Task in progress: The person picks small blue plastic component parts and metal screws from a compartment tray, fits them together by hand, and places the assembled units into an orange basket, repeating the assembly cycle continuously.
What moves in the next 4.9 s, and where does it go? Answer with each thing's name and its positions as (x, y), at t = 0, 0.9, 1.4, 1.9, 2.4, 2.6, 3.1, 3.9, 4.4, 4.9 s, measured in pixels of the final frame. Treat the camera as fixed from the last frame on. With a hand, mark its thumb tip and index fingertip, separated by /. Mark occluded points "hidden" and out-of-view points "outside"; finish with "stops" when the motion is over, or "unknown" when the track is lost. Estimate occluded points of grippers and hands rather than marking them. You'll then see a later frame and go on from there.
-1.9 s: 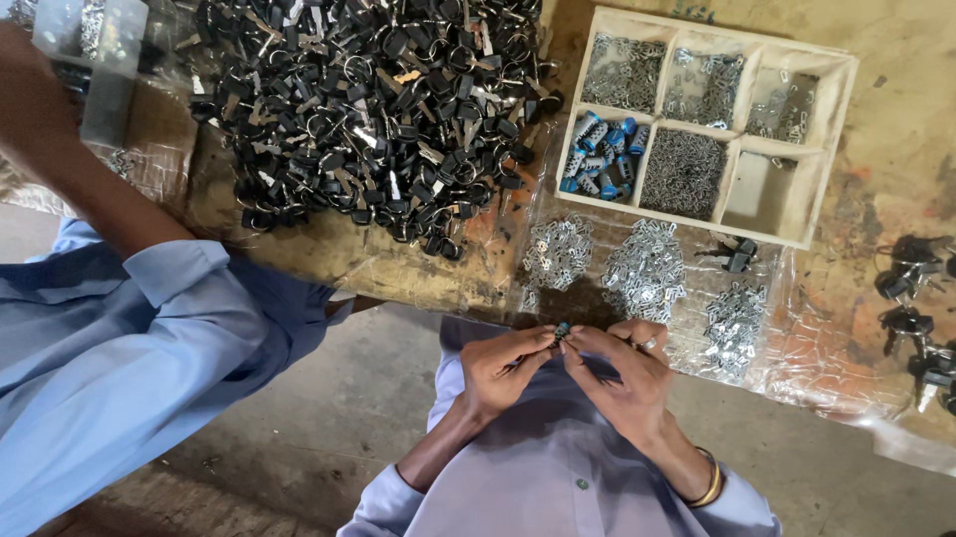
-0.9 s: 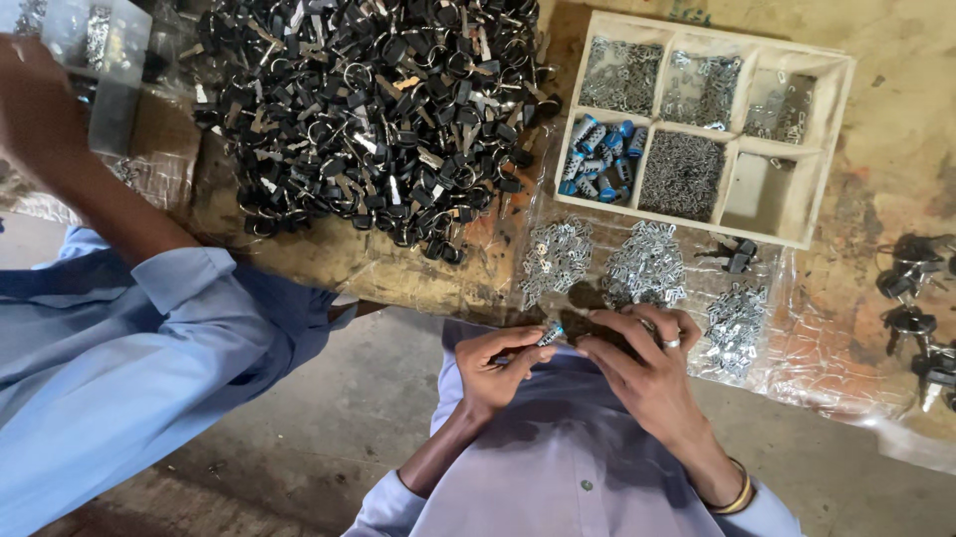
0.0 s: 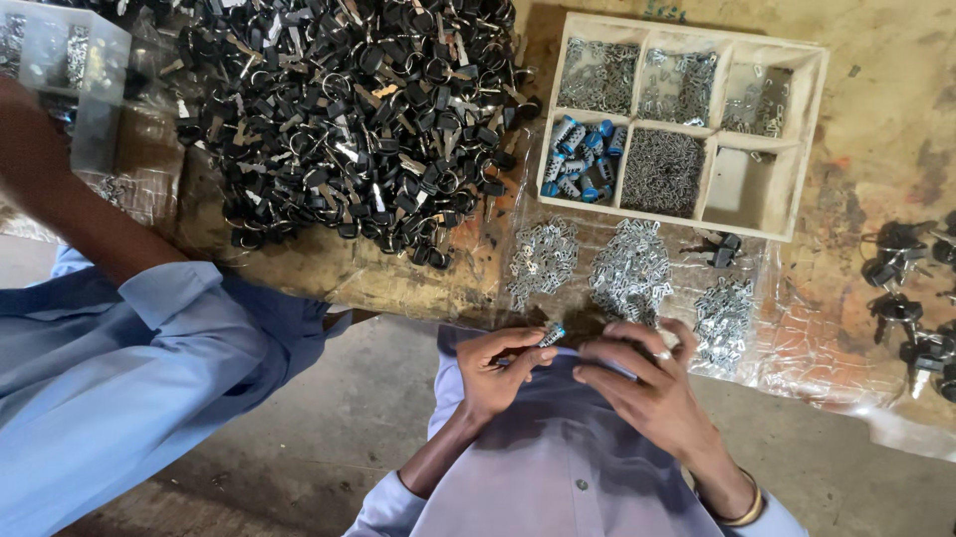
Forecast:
blue-capped metal lock cylinder: (551, 336) (588, 346) (594, 353) (567, 351) (562, 344) (566, 343) (577, 341) (525, 338) (552, 342) (567, 349)
left hand: (544, 350)/(538, 336) (570, 361)/(573, 349) (580, 367)/(579, 357) (558, 366)/(554, 345) (555, 360)/(550, 340) (561, 358)/(555, 340) (563, 360)/(561, 341) (521, 354)/(513, 336) (546, 357)/(541, 340) (552, 367)/(553, 356)
right hand: (587, 379)/(583, 367) (594, 365)/(628, 349) (600, 373)/(610, 361) (651, 371)/(697, 334) (625, 385)/(627, 363) (620, 353)/(619, 343) (584, 361)/(594, 344) (553, 360)/(574, 313) (578, 365)/(575, 353) (570, 372)/(581, 341)

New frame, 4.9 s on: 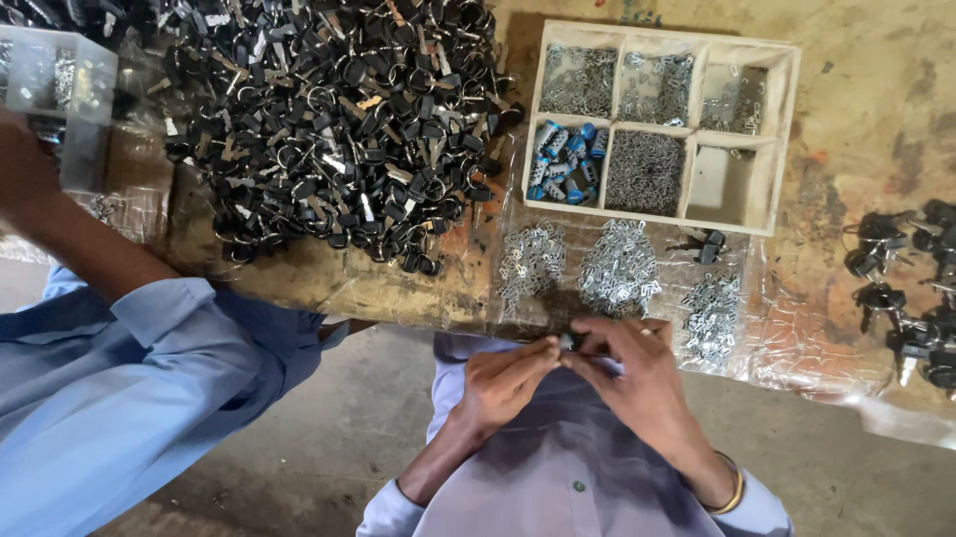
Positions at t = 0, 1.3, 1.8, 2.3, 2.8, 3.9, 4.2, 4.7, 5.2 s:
blue-capped metal lock cylinder: (565, 343) (579, 361) hidden hidden hidden hidden hidden hidden hidden
black-headed keys on a ring: (704, 246) (607, 358) hidden hidden hidden hidden hidden hidden hidden
left hand: (550, 362)/(550, 350) (579, 369)/(579, 349) (573, 350)/(572, 325) (598, 224)/(592, 210) (565, 305)/(558, 299) (564, 374)/(534, 371) (556, 186)/(528, 167) (556, 179)/(542, 156) (568, 178)/(554, 153)
right hand: (568, 366)/(577, 334) (595, 367)/(596, 349) outside (878, 297)/(905, 290) (884, 282)/(895, 285) (666, 210)/(665, 184) (624, 190)/(632, 174) (633, 187)/(639, 175) (635, 185)/(643, 176)

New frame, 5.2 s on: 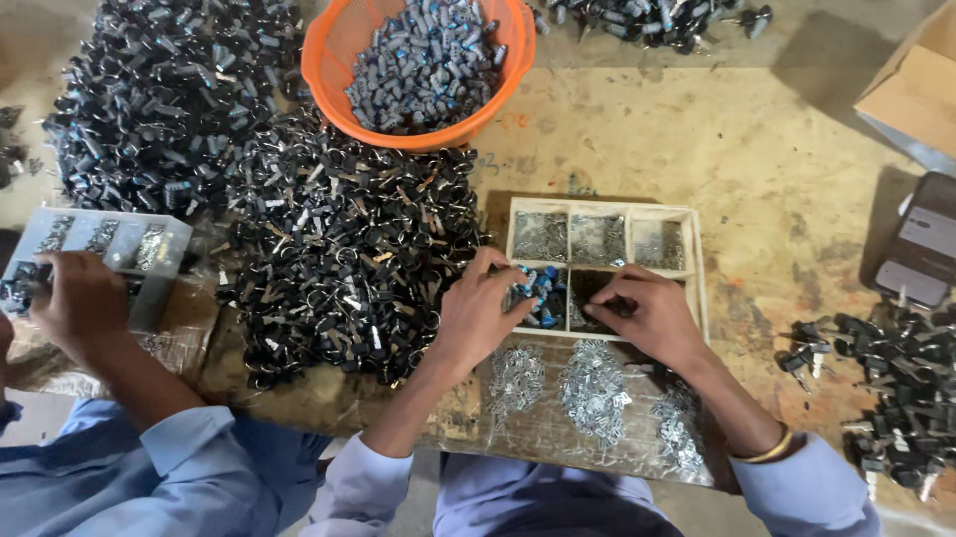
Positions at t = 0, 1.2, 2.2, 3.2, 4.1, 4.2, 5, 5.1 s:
blue-capped metal lock cylinder: (523, 286) (580, 300) (583, 305) (583, 312) (590, 305) stops
left hand: (531, 304)/(518, 283) (577, 307)/(582, 284) (582, 315)/(580, 296) (582, 318)/(577, 306) (579, 315)/(583, 298) (578, 316)/(582, 298) (579, 317)/(577, 306) (580, 315)/(578, 305)
right hand: (590, 308)/(596, 299) (607, 303)/(614, 294) (601, 306)/(593, 297) (596, 314)/(585, 303) (609, 297)/(614, 287) (606, 300)/(606, 287) (610, 303)/(598, 284) (608, 311)/(604, 294)

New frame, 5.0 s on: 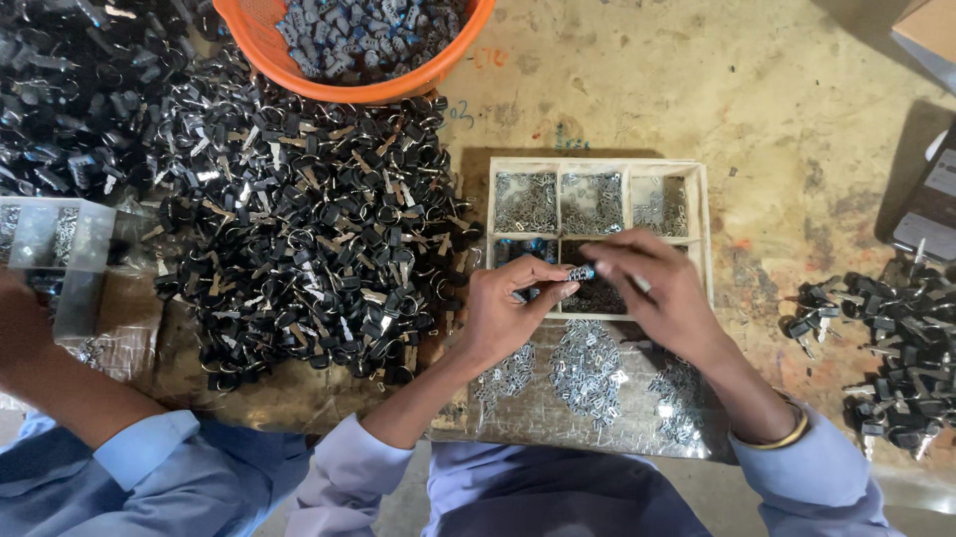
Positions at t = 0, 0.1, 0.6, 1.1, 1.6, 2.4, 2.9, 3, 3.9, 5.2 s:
blue-capped metal lock cylinder: (580, 273) (581, 273) (577, 276) (581, 274) (581, 275) (576, 279) (574, 290) (563, 324) (540, 443) (518, 438)
left hand: (569, 289)/(566, 276) (569, 287)/(567, 276) (570, 289)/(569, 274) (571, 289)/(568, 276) (571, 289)/(568, 276) (570, 290)/(570, 277) (565, 304)/(560, 290) (547, 336)/(543, 324) (534, 458)/(529, 437) (518, 457)/(509, 438)
right hand: (603, 272)/(589, 252) (600, 279)/(596, 261) (597, 278)/(593, 262) (602, 276)/(596, 255) (602, 274)/(599, 261) (611, 290)/(583, 257) (668, 362)/(664, 343) (666, 372)/(668, 351) (630, 493)/(623, 479) (562, 466)/(560, 455)

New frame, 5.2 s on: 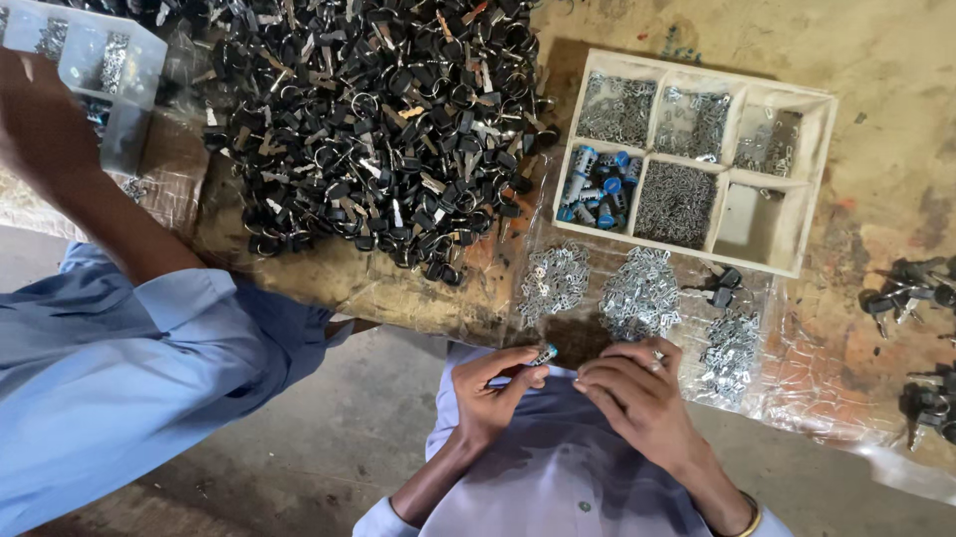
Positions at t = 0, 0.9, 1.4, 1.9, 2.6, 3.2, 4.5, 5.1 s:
blue-capped metal lock cylinder: (542, 355) (557, 356) (530, 356) (573, 360) (582, 363) (569, 366) (531, 349) (559, 351)
left hand: (539, 372)/(533, 353) (551, 376)/(546, 360) (523, 371)/(517, 357) (567, 375)/(563, 352) (563, 381)/(570, 368) (552, 379)/(556, 364) (524, 364)/(520, 345) (547, 373)/(544, 349)
right hand: (583, 388)/(585, 376) (567, 374)/(580, 354) (584, 373)/(572, 357) (625, 380)/(631, 366) (589, 393)/(597, 370) (607, 396)/(627, 361) (572, 391)/(569, 375) (563, 372)/(569, 348)

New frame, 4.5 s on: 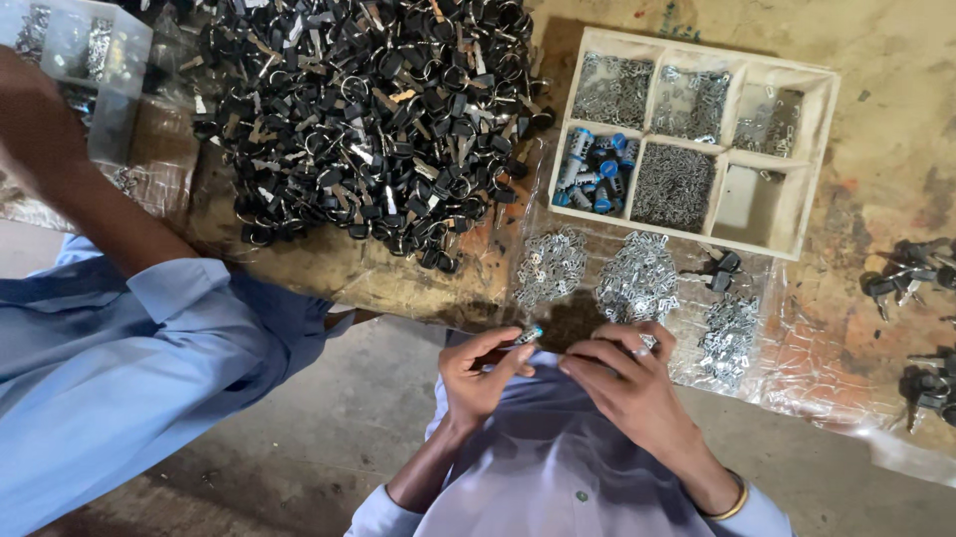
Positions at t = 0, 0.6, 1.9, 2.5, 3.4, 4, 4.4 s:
blue-capped metal lock cylinder: (527, 336) (555, 337) (560, 341) (573, 350) (593, 364) (599, 386) hidden
black-headed keys on a ring: (720, 270) (720, 270) (720, 270) (720, 270) (622, 359) (647, 388) hidden
left hand: (521, 351)/(517, 332) (543, 360)/(541, 336) (556, 360)/(553, 337) (578, 391)/(587, 375) (586, 367)/(590, 348) (594, 398)/(600, 369) (587, 347)/(586, 328)
right hand: (568, 378)/(565, 362) (560, 359)/(565, 334) (583, 365)/(578, 350) (587, 401)/(599, 375) (615, 366)/(616, 347) (630, 407)/(635, 396) outside

